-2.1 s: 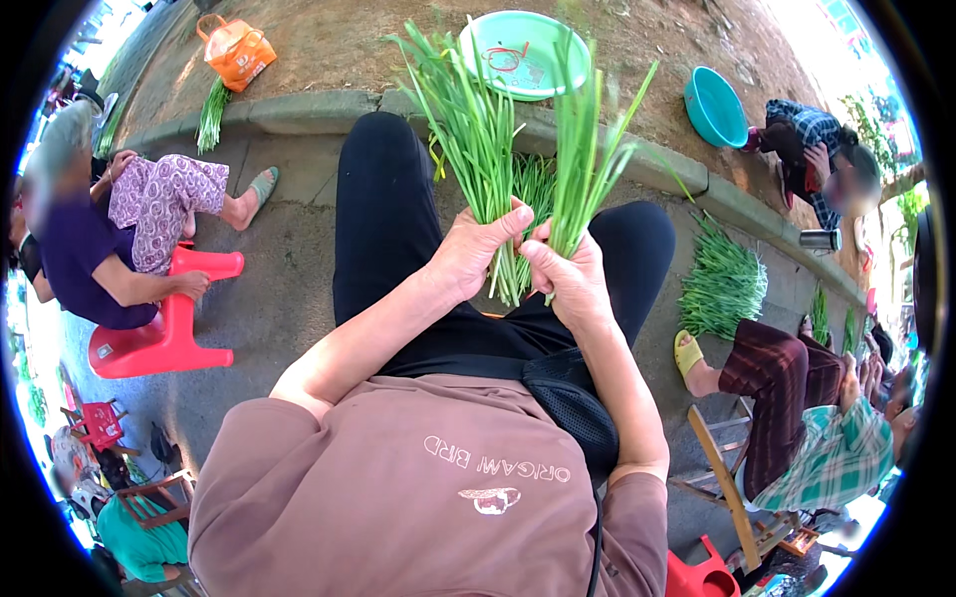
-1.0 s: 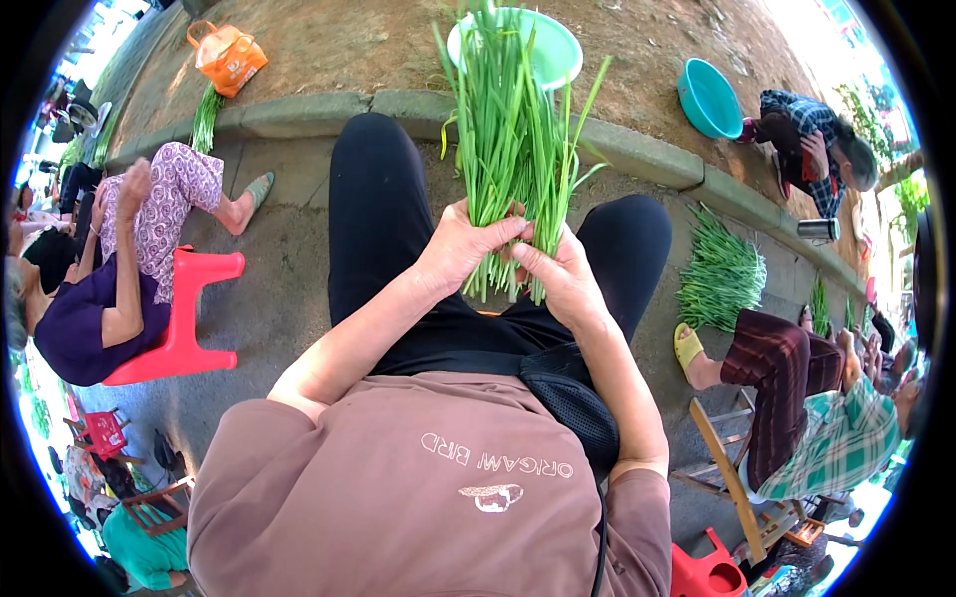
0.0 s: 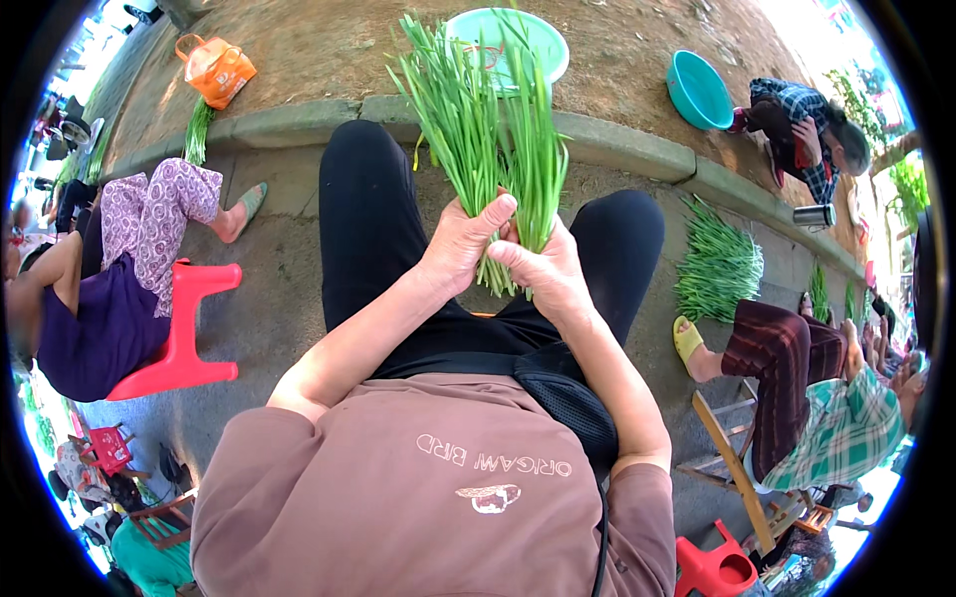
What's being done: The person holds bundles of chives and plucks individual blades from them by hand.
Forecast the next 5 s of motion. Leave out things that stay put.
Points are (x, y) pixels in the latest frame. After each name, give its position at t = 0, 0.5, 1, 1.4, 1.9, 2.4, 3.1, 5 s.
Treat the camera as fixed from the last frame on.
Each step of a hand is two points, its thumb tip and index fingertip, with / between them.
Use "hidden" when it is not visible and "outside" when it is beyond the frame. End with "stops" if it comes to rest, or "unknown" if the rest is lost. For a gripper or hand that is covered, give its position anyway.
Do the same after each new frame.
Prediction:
bunch of green chives: (465, 142) (462, 135) (449, 148) (447, 150) (459, 148) (451, 153) (469, 160) (466, 149)
bunch of green chives: (536, 164) (537, 168) (552, 166) (572, 156) (542, 161) (575, 172) (542, 172) (545, 173)
left hand: (507, 199)/(506, 197) (505, 209)/(512, 188) (488, 203)/(487, 180) (489, 206)/(487, 187) (507, 218)/(509, 195) (492, 205)/(488, 184) (506, 222)/(508, 202) (497, 210)/(497, 190)
right hand: (496, 242)/(512, 210) (502, 241)/(507, 215) (526, 227)/(522, 220) (540, 221)/(536, 216) (515, 234)/(513, 203) (546, 218)/(545, 203) (516, 234)/(518, 214) (524, 223)/(524, 207)

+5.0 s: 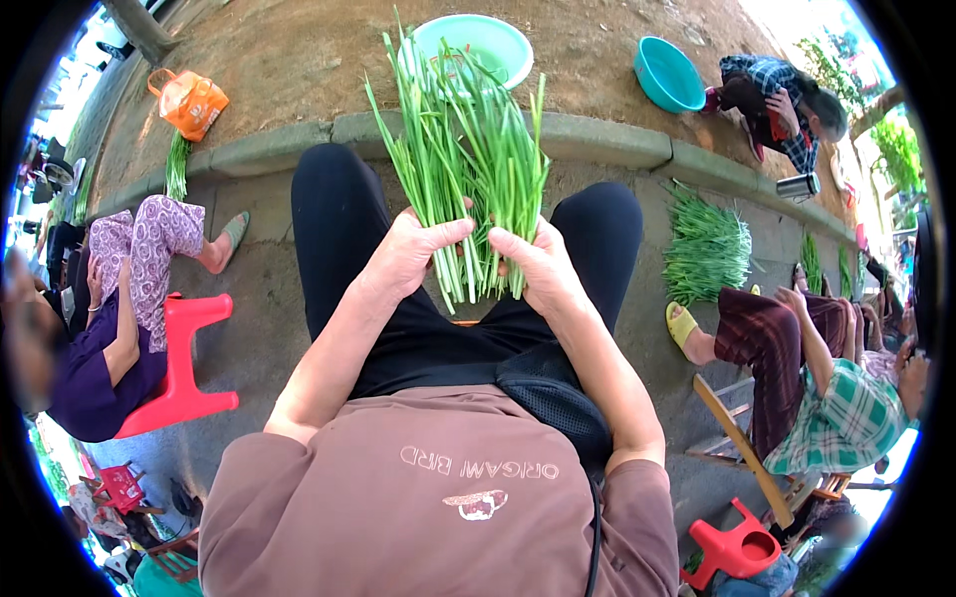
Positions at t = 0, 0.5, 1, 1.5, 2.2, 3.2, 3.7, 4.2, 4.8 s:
bunch of green chives: (432, 164) (445, 167) (403, 166) (440, 179) (424, 170) (404, 176) (413, 174) (439, 160) (432, 179)
bunch of green chives: (512, 179) (514, 175) (559, 170) (504, 179) (571, 150) (712, 224) (723, 230) (534, 154) (518, 162)
left hand: (467, 222)/(468, 201) (481, 230)/(481, 209) (441, 204)/(440, 190) (473, 228)/(477, 210) (454, 205)/(452, 187) (430, 204)/(430, 196) (438, 208)/(437, 198) (480, 206)/(480, 193) (473, 208)/(477, 203)
right hand: (496, 232)/(495, 216) (486, 238)/(494, 213) (530, 212)/(535, 201) (480, 233)/(483, 217) (521, 202)/(525, 193) (707, 209)/(702, 207) (726, 206)/(722, 205) (514, 221)/(519, 197) (507, 229)/(503, 216)

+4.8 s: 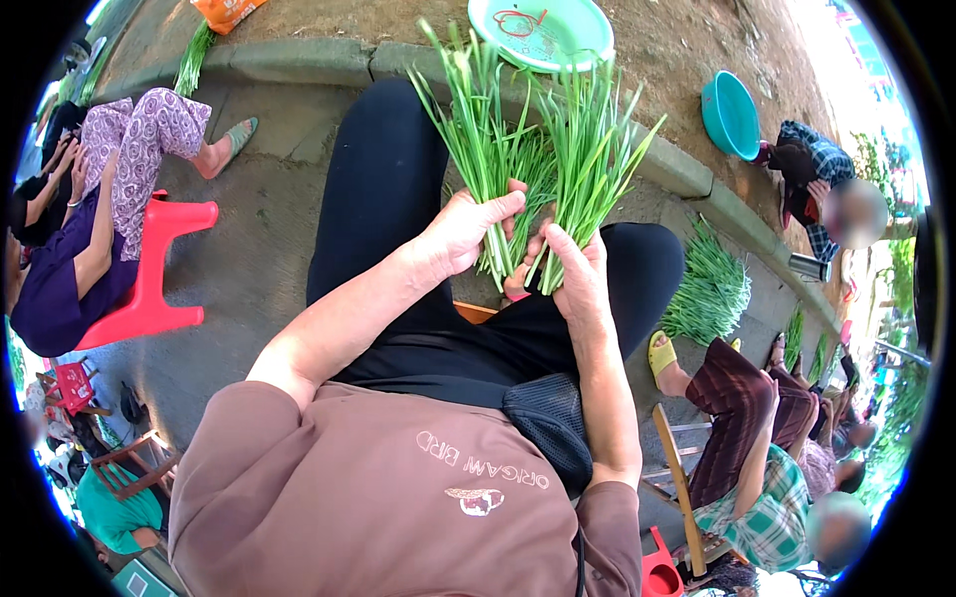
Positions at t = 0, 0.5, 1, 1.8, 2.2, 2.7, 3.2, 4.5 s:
bunch of green chives: (482, 149) (495, 151) (501, 146) (505, 153) (492, 163) (490, 166) (513, 161) (513, 132)
bunch of green chives: (584, 164) (565, 168) (563, 172) (569, 179) (558, 180) (567, 179) (556, 168) hidden
left hand: (520, 197)/(523, 190) (531, 219)/(533, 203) (525, 222)/(530, 204) (515, 216)/(518, 199) (520, 208)/(525, 194) (520, 196)/(531, 189) (528, 193)/(541, 186) (522, 233)/(529, 204)
right hand: (549, 232)/(547, 215) (530, 236)/(541, 200) (532, 235)/(542, 210) (536, 232)/(543, 213) (532, 232)/(541, 206) (534, 225)/(543, 196) (503, 243)/(532, 192) (578, 224)/(579, 209)

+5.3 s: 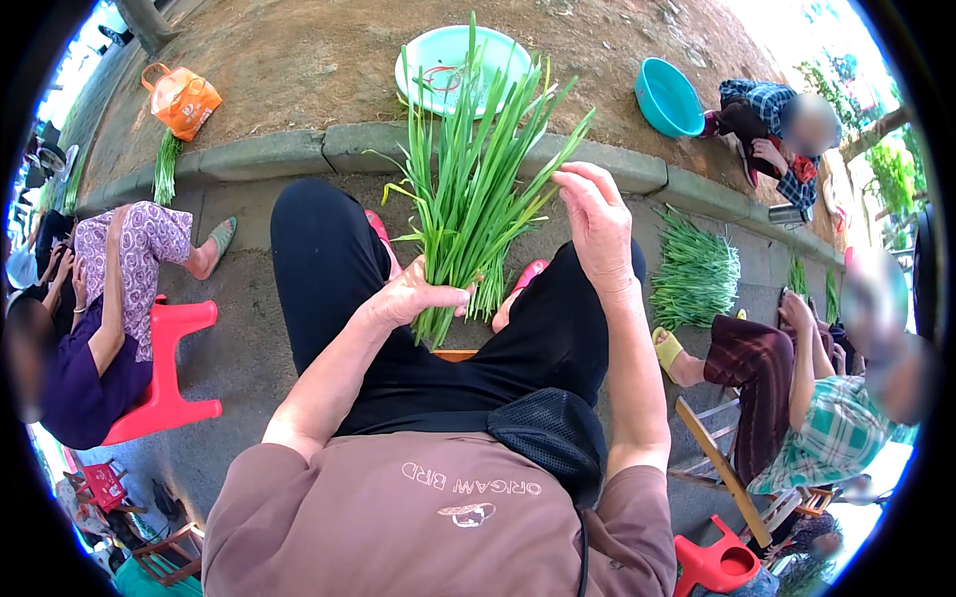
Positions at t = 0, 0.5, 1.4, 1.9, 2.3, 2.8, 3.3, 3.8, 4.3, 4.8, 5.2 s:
bunch of green chives: (460, 201) (454, 197) (409, 134) (372, 140) (382, 151) (354, 143) (345, 147) (374, 147) (375, 140) (328, 147) (239, 215)
left hand: (468, 300)/(478, 273) (459, 295)/(472, 272) (428, 183)/(442, 172) (398, 194)/(411, 182) (407, 211)/(419, 198) (392, 182)/(406, 167) (398, 174)/(401, 161) (420, 187)/(424, 176) (416, 200)/(422, 193) (359, 159)/(367, 150) (239, 194)/(239, 189)
right hand: (567, 193)/(563, 174) (576, 198)/(578, 194) (579, 118)/(580, 113) (538, 133)/(534, 130) (454, 101)/(456, 101) (475, 113)/(473, 112) (496, 104)/(505, 97) (505, 126)/(508, 119) (322, 268)/(307, 266) (515, 582)/(455, 589) (514, 588)/outside

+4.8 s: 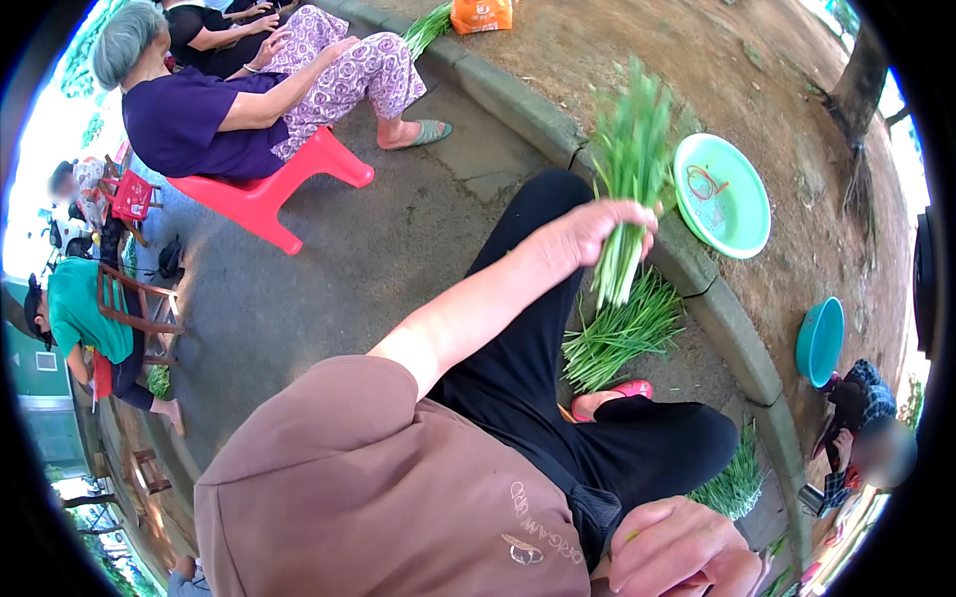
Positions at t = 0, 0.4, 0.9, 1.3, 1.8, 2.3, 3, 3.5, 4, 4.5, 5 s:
bunch of green chives: (630, 179) (505, 149) (490, 135) (412, 68) (666, 151) (661, 281) (650, 303) (648, 308) (648, 325) stops
left hand: (648, 216)/(653, 211) (521, 133)/(524, 128) (513, 117)/(517, 122) (436, 75)/(438, 82) (681, 191)/(685, 190) (649, 339)/(658, 331) (638, 352)/(644, 343) (631, 358)/(638, 348) (618, 373)/(629, 363) stops
right hand: outside outside outside outside outside (732, 353)/(731, 342) (705, 364)/(709, 354) (704, 370)/(703, 363) (716, 369)/(719, 357) (704, 366)/(703, 359) (730, 374)/(724, 372)

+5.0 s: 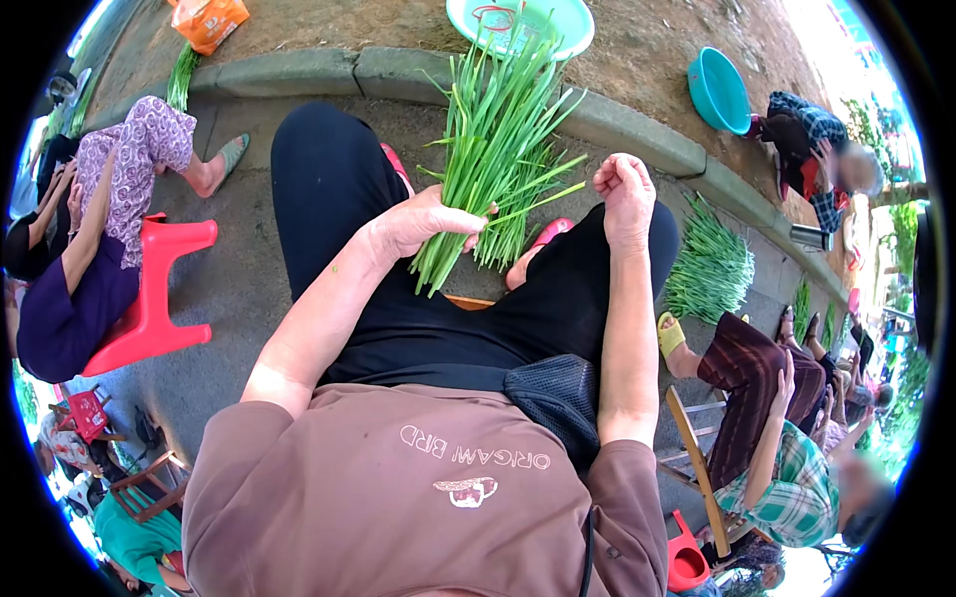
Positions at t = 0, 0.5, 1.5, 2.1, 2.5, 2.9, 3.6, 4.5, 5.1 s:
bunch of green chives: (481, 161) (480, 157) (469, 153) (473, 160) (473, 164) (475, 160) (423, 123) (442, 118) (449, 116)
left hand: (483, 226)/(493, 210) (485, 222)/(495, 207) (483, 210)/(487, 194) (486, 219)/(491, 206) (486, 224)/(493, 208) (486, 220)/(493, 203) (450, 165)/(456, 149) (472, 175)/(474, 158) (481, 171)/(488, 149)
right hand: (620, 159)/(613, 160) (600, 159)/(592, 164) (562, 173)/(558, 176) (597, 159)/(587, 160) (571, 169)/(569, 150) (578, 162)/(573, 162) (599, 155)/(587, 152) (509, 173)/(509, 168) (481, 203)/(488, 202)

